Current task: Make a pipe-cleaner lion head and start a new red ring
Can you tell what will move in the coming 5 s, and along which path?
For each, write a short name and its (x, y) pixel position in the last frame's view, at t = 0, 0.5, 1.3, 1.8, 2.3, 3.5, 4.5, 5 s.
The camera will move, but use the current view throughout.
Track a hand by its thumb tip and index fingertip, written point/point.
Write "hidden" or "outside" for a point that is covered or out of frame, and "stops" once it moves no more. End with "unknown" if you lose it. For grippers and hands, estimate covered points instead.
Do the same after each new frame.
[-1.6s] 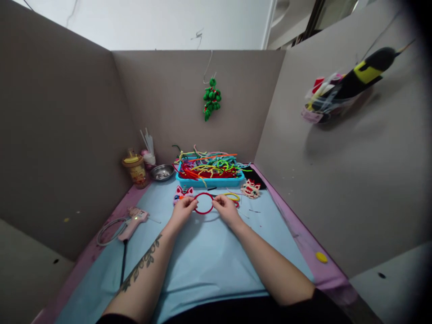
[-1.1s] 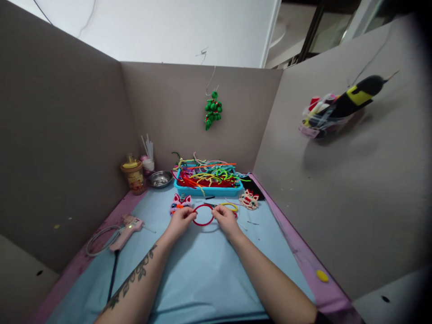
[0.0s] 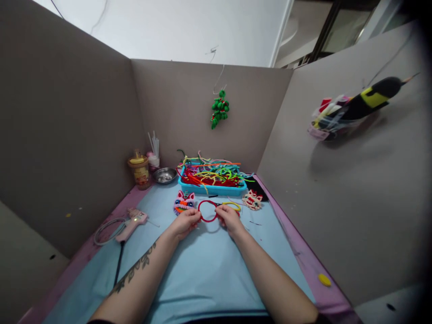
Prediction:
red pipe-cleaner ring: (208, 212) (212, 211) (209, 226) (208, 227) (206, 226) (209, 216) (206, 230) (209, 227)
left hand: (205, 214)/(199, 218) (199, 208)/(197, 210) (192, 206)/(170, 187) (193, 205)/(186, 197) (204, 222)/(201, 215) (203, 213)/(200, 215) (205, 217)/(201, 220) (201, 213)/(199, 209)
right hand: (216, 208)/(218, 212) (221, 209)/(222, 212) (213, 215)/(211, 217) (214, 216)/(215, 218) (214, 215)/(214, 218) (216, 210)/(218, 214) (213, 216)/(212, 221) (221, 190)/(219, 191)

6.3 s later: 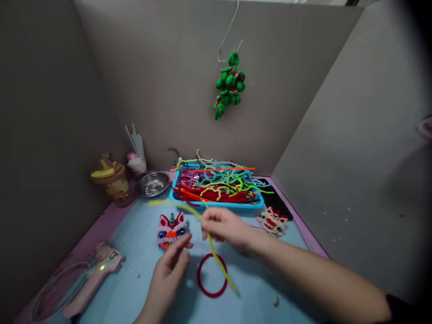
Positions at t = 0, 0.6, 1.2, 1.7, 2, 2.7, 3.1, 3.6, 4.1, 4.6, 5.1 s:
yellow pipe cleaner: (205, 227) (214, 253) (209, 257) (218, 308) (220, 307) (221, 308) (222, 305) (221, 300) (219, 280) (223, 258) (226, 261)
left hand: (187, 248)/(190, 239) (181, 245)/(184, 244) (178, 253)/(184, 249) (219, 281)/(220, 282) (220, 280)/(221, 281) (225, 291)/(222, 293) (222, 287)/(222, 291) (222, 287)/(221, 289) (215, 279)/(208, 247) (207, 271)/(209, 261) (212, 279)/(208, 275)
right hand: (202, 223)/(208, 227) (212, 264)/(205, 251) (259, 243)/(254, 243) (236, 273)/(235, 265) (234, 279)/(235, 260) (232, 281)/(232, 264) (232, 282)/(235, 272) (230, 279)/(229, 266) (241, 270)/(242, 264) (251, 258)/(252, 254) (253, 257)/(255, 254)

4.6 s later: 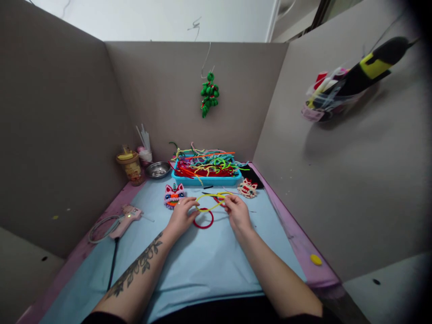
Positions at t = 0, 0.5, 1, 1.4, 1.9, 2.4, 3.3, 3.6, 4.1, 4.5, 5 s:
yellow pipe cleaner: (208, 202) (210, 204) (210, 204) (207, 208) (208, 208) (209, 208) (206, 197) (202, 202) (192, 203) (184, 201) (187, 206)
left hand: (198, 211)/(200, 206) (201, 214)/(199, 213) (199, 211)/(196, 214) (204, 215)/(204, 207) (200, 212)/(202, 213) (203, 212)/(202, 215) (195, 204)/(187, 188) (198, 204)/(201, 203) (193, 201)/(193, 201) (187, 197)/(187, 198) (191, 202)/(191, 204)
right hand: (224, 198)/(226, 199) (226, 198)/(229, 199) (226, 198)/(229, 199) (216, 202)/(217, 204) (211, 206)/(212, 201) (214, 206)/(213, 201) (226, 199)/(224, 201) (219, 210)/(214, 210) (205, 222)/(201, 223) (223, 199)/(222, 194) (225, 197)/(223, 191)

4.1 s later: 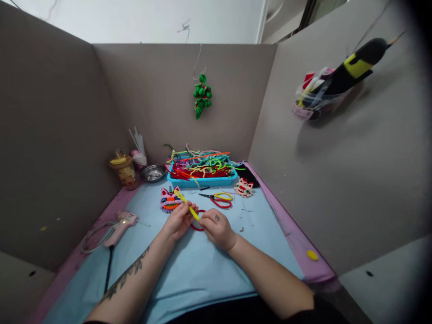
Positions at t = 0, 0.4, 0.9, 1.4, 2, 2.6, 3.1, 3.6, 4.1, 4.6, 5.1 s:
yellow pipe cleaner: (188, 206) (181, 204) (183, 209) (184, 211) (190, 219) (191, 216) (191, 217) (185, 211) (182, 208) stops
red and yellow scissors: (218, 199) (217, 198) (218, 195) (213, 215) (207, 220) (209, 215) (212, 210) (218, 203) (217, 205) stops
left hand: (190, 204)/(190, 204) (183, 200)/(184, 201) (188, 205)/(187, 207) (189, 207)/(189, 210) (196, 215)/(193, 221) (197, 218)/(192, 224) (196, 217)/(193, 222) (190, 206)/(189, 210) (183, 203)/(185, 204) (182, 202)/(183, 203) (179, 203)/(180, 204)
right hand: (202, 225)/(198, 226) (220, 200)/(218, 195) (222, 198)/(220, 192) (221, 211)/(207, 223) (219, 212)/(200, 231) (225, 203)/(203, 226) (231, 197)/(213, 214) (218, 211)/(221, 206) (216, 204)/(218, 201) (200, 171)/(200, 173) (191, 154)/(191, 151)

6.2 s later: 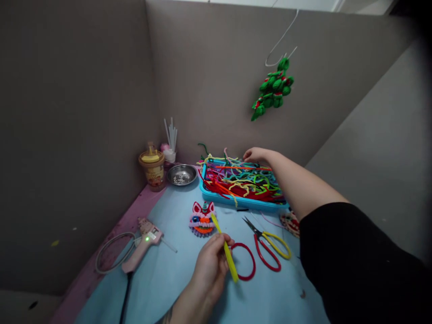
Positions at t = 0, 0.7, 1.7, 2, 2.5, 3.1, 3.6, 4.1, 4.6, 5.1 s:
yellow pipe cleaner: (225, 247) (226, 247) (216, 235) (211, 228) (215, 232) (197, 222) (231, 266) (244, 284) (245, 282) (240, 264)
pink pipe cleaner: hidden hidden (234, 241) (243, 245) (246, 241) (242, 236) (252, 277) (257, 305) (256, 307) (262, 251)
left hand: (224, 236)/(226, 239) (226, 237)/(228, 240) (217, 229)/(219, 230) (213, 224)/(217, 227) (219, 228)/(221, 228) (199, 215)/(203, 219) (240, 260)/(235, 263) (255, 281)/(250, 283) (255, 280)/(250, 283) (248, 261)/(245, 260)
right hand: (246, 162)/(244, 160) (259, 156)/(253, 155) (239, 248)/(238, 247) (256, 265)/(252, 251) (283, 245)/(273, 236) (272, 244)/(271, 245) (262, 262)/(261, 259) (259, 270)/(254, 256) (257, 268)/(254, 261) (288, 241)/(283, 241)

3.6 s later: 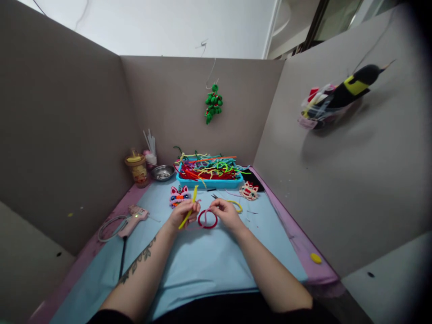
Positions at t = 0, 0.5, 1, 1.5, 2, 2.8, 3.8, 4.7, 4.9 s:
yellow pipe cleaner: (190, 210) (197, 216) (198, 217) (197, 211) (187, 205) (202, 217) (202, 208) (208, 211) (210, 212)
pink pipe cleaner: (204, 216) (206, 228) (206, 230) (212, 202) (210, 202) (201, 226) (204, 221) (213, 206) (213, 205)
left hand: (194, 205)/(193, 209) (201, 212)/(201, 217) (202, 213)/(202, 219) (200, 206)/(201, 209) (193, 203)/(190, 207) (208, 215)/(207, 216) (205, 211)/(205, 212) (211, 213)/(211, 224) (212, 213)/(207, 225)
right hand: (211, 208)/(212, 208) (207, 210)/(207, 206) (206, 210)/(207, 209) (227, 193)/(228, 197) (226, 198)/(226, 200) (214, 206)/(216, 208) (218, 203)/(221, 204) (215, 203)/(216, 204) (215, 202)/(215, 201)

